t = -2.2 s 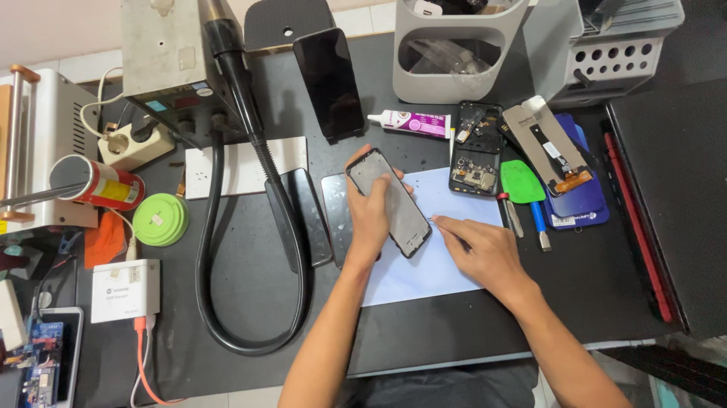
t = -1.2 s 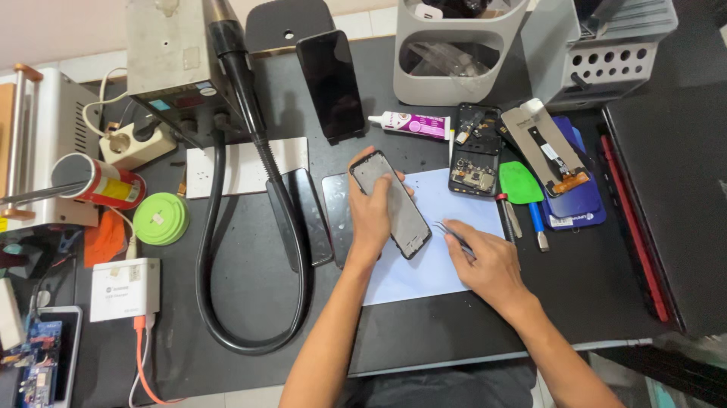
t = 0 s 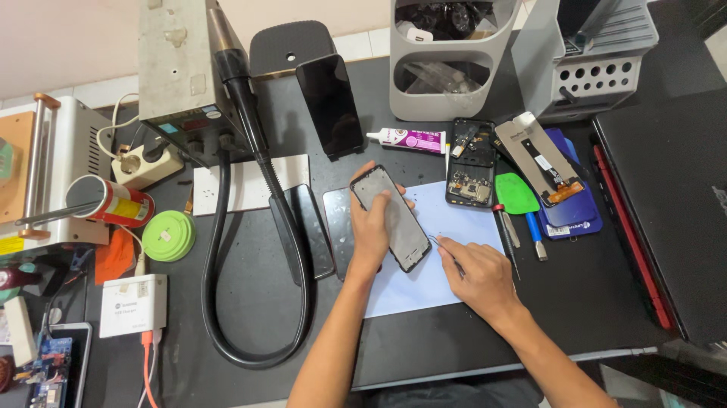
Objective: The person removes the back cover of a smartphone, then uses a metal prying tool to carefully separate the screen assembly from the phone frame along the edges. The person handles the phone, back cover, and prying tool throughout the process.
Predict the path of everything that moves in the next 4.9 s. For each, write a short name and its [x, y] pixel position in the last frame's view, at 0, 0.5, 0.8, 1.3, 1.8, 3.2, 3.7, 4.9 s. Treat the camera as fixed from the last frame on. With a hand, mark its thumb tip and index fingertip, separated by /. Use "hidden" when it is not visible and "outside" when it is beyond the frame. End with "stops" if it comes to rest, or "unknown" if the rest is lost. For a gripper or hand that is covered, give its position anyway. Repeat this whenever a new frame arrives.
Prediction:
metal tweezers used for prying: [451, 256] [447, 255] [437, 238] [448, 218] [446, 217] [456, 212] [461, 217] [457, 220]
left hand: [385, 194]/[375, 164] [385, 191]/[375, 162] [388, 192]/[377, 162] [394, 196]/[379, 166] [408, 207]/[393, 170] [406, 205]/[389, 171] stops
right hand: [442, 251]/[441, 239] [436, 247]/[437, 238] [425, 234]/[426, 226] [435, 221]/[439, 211] [420, 217]/[429, 222] [428, 229]/[436, 222] [430, 233]/[434, 224] [438, 213]/[446, 225]

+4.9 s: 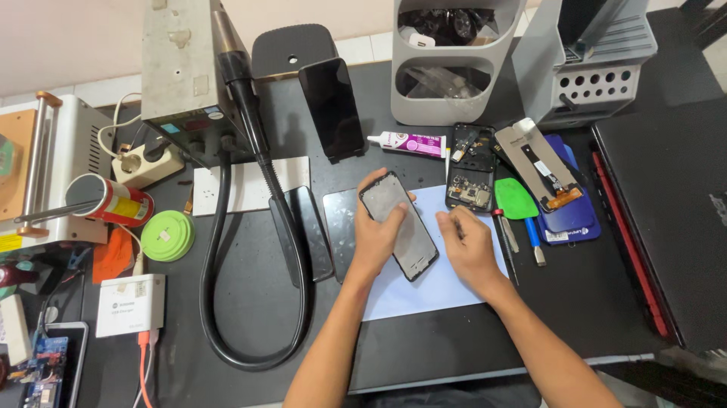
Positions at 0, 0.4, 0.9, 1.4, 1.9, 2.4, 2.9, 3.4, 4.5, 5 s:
metal tweezers used for prying: [457, 224] [452, 224] [462, 237] [467, 251] [458, 265] [457, 270] [456, 271] [451, 266] [460, 276] [462, 280]
right hand: [438, 217]/[445, 229] [426, 226]/[430, 222] [440, 247]/[444, 236] [458, 252]/[459, 232] [453, 264]/[451, 251] [451, 263]/[446, 253] [450, 264]/[445, 252] [445, 258]/[440, 244] [455, 272]/[451, 256] [457, 273]/[455, 260]

